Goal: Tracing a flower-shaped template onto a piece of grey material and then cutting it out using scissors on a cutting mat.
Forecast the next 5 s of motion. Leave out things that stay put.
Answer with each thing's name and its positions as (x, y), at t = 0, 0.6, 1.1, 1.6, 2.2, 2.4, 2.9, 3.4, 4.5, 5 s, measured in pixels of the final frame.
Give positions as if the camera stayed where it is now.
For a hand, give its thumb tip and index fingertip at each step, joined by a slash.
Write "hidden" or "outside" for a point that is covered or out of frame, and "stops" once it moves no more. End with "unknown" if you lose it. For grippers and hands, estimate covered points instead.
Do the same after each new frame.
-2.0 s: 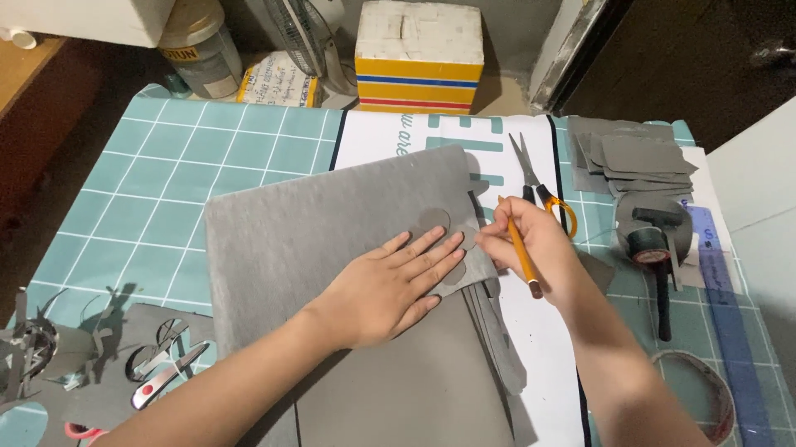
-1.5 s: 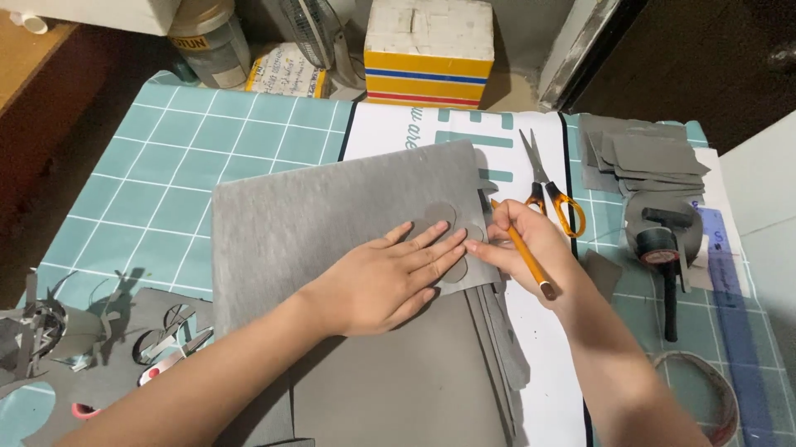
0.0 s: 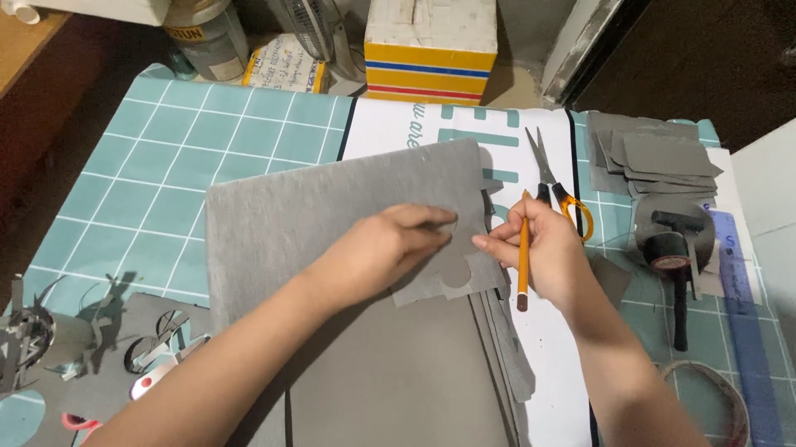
orange pencil: (524, 252) (535, 244) (594, 253) (583, 233) (577, 246) (583, 241) (575, 245) (582, 235) (591, 226) (589, 226)
left hand: (440, 246)/(451, 239) (414, 288)/(446, 273) (435, 301)/(463, 270) (435, 292)/(461, 270) (436, 295)/(463, 269) (437, 291)/(463, 268) (439, 290)/(463, 267) (444, 290)/(464, 266) (455, 290)/(467, 265) (453, 292)/(466, 266)
right hand: (484, 242)/(506, 233) (495, 224)/(515, 227) (519, 195)/(523, 218) (488, 208)/(500, 256) (474, 221)/(499, 265) (481, 221)/(503, 265) (475, 223)/(498, 264) (487, 214)/(499, 259) (502, 205)/(511, 248) (501, 205)/(506, 249)

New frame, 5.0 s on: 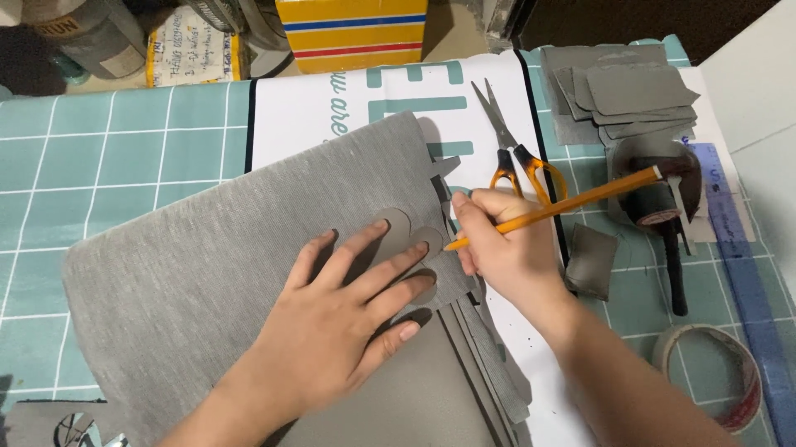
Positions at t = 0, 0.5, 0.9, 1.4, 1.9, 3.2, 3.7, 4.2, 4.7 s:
orange pencil: (566, 205) (570, 207) (567, 206) (569, 214) (562, 220) (542, 235) (551, 233) (565, 222) (532, 170)
right hand: (456, 195)/(472, 249) (464, 187)/(485, 241) (459, 186)/(484, 240) (459, 183)/(478, 239) (455, 185)/(465, 240) (430, 204)/(442, 250) (444, 191)/(451, 241) (455, 193)/(485, 242) (425, 173)/(442, 221)

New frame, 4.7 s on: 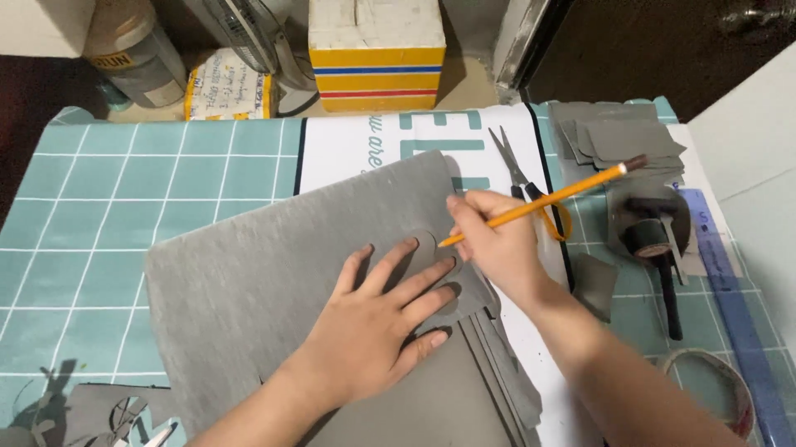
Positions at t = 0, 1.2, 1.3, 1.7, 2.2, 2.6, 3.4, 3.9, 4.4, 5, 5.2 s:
orange pencil: (544, 202) (548, 215) (547, 218) (553, 226) (541, 215) (548, 211) (539, 216) (534, 225) (537, 193) (518, 181) (516, 185)
right hand: (452, 201)/(466, 242) (454, 202)/(475, 245) (456, 202)/(469, 244) (464, 192)/(462, 231) (449, 209)/(468, 253) (455, 201)/(471, 246) (452, 196)/(463, 242) (447, 197)/(455, 242) (429, 185)/(456, 216) (430, 188)/(448, 231) (425, 188)/(444, 230)

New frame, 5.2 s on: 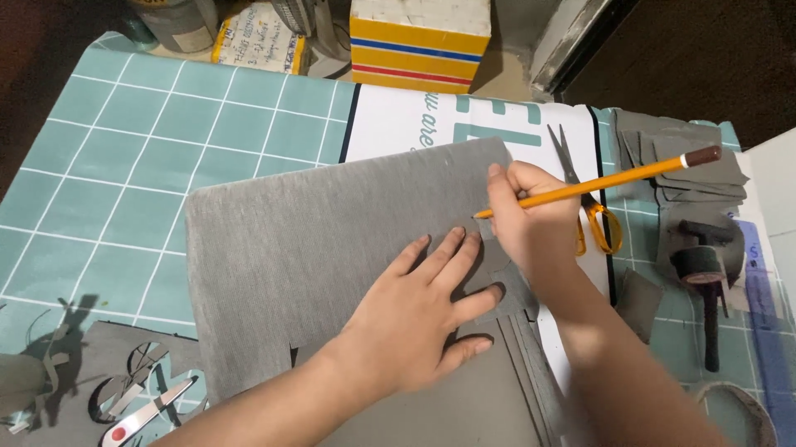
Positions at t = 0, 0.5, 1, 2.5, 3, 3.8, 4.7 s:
orange pencil: (597, 184) (605, 189) (599, 197) (586, 195) (595, 184) stops
right hand: (492, 173)/(506, 220) (500, 175)/(515, 219) (493, 174)/(506, 222) (484, 176)/(499, 226) (502, 199)/(530, 223) (507, 209)/(540, 227) (503, 196)/(533, 223)

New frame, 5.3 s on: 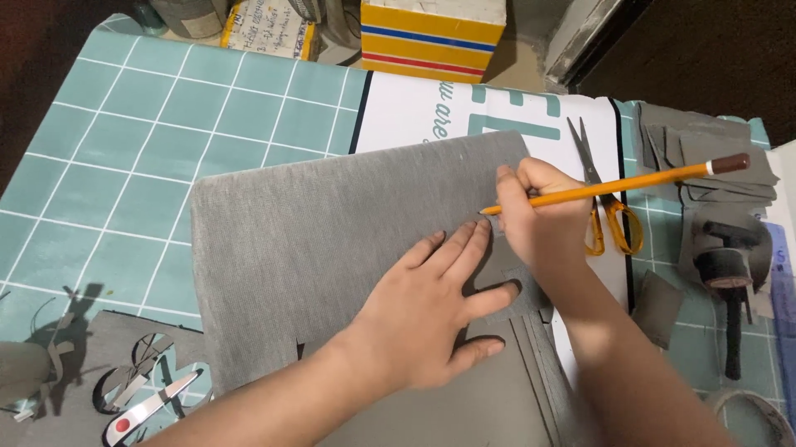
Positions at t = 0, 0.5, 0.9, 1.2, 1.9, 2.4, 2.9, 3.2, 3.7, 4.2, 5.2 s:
orange pencil: (614, 186) (609, 195) (597, 200) (595, 194) (624, 234) (605, 232) (583, 142) (537, 135) (501, 131) (465, 140) (508, 122)
left hand: (502, 347)/(507, 294) (500, 347)/(504, 297) (502, 346)/(507, 294) (503, 346)/(506, 293) (504, 347)/(507, 291) (547, 346)/(528, 274) (531, 340)/(511, 277) (538, 332)/(514, 269) (542, 334)/(518, 261) (542, 335)/(519, 255) (543, 339)/(517, 265)
right hand: (502, 172)/(523, 216) (497, 177)/(517, 222) (487, 181)/(516, 223) (483, 181)/(516, 221) (511, 176)/(494, 209) (507, 181)/(495, 206) (474, 165)/(506, 193) (452, 176)/(500, 196) (442, 189)/(485, 198) (436, 200)/(471, 194) (447, 177)/(485, 187)

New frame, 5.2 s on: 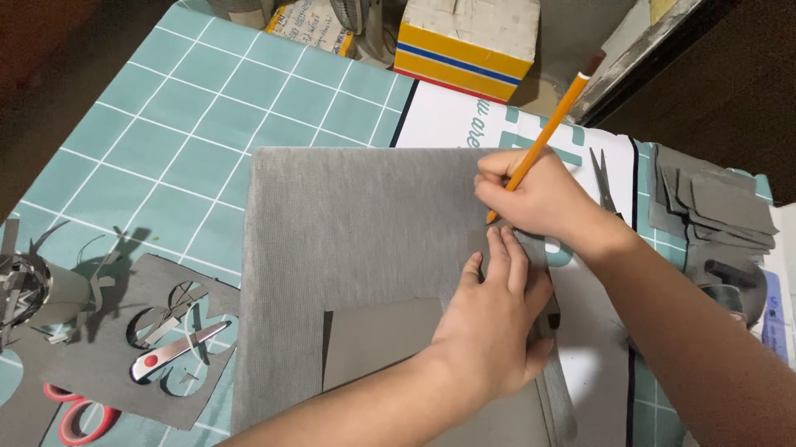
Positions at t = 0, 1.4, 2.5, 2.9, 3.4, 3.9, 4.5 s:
orange pencil: (545, 138) (581, 166) (575, 156) (568, 152) (561, 144) (559, 147) (553, 141)
right hand: (481, 181)/(516, 193) (486, 186)/(526, 213) (487, 187)/(524, 212) (483, 186)/(521, 208) (484, 187)/(520, 207) (479, 187)/(515, 205) (477, 185)/(514, 202)

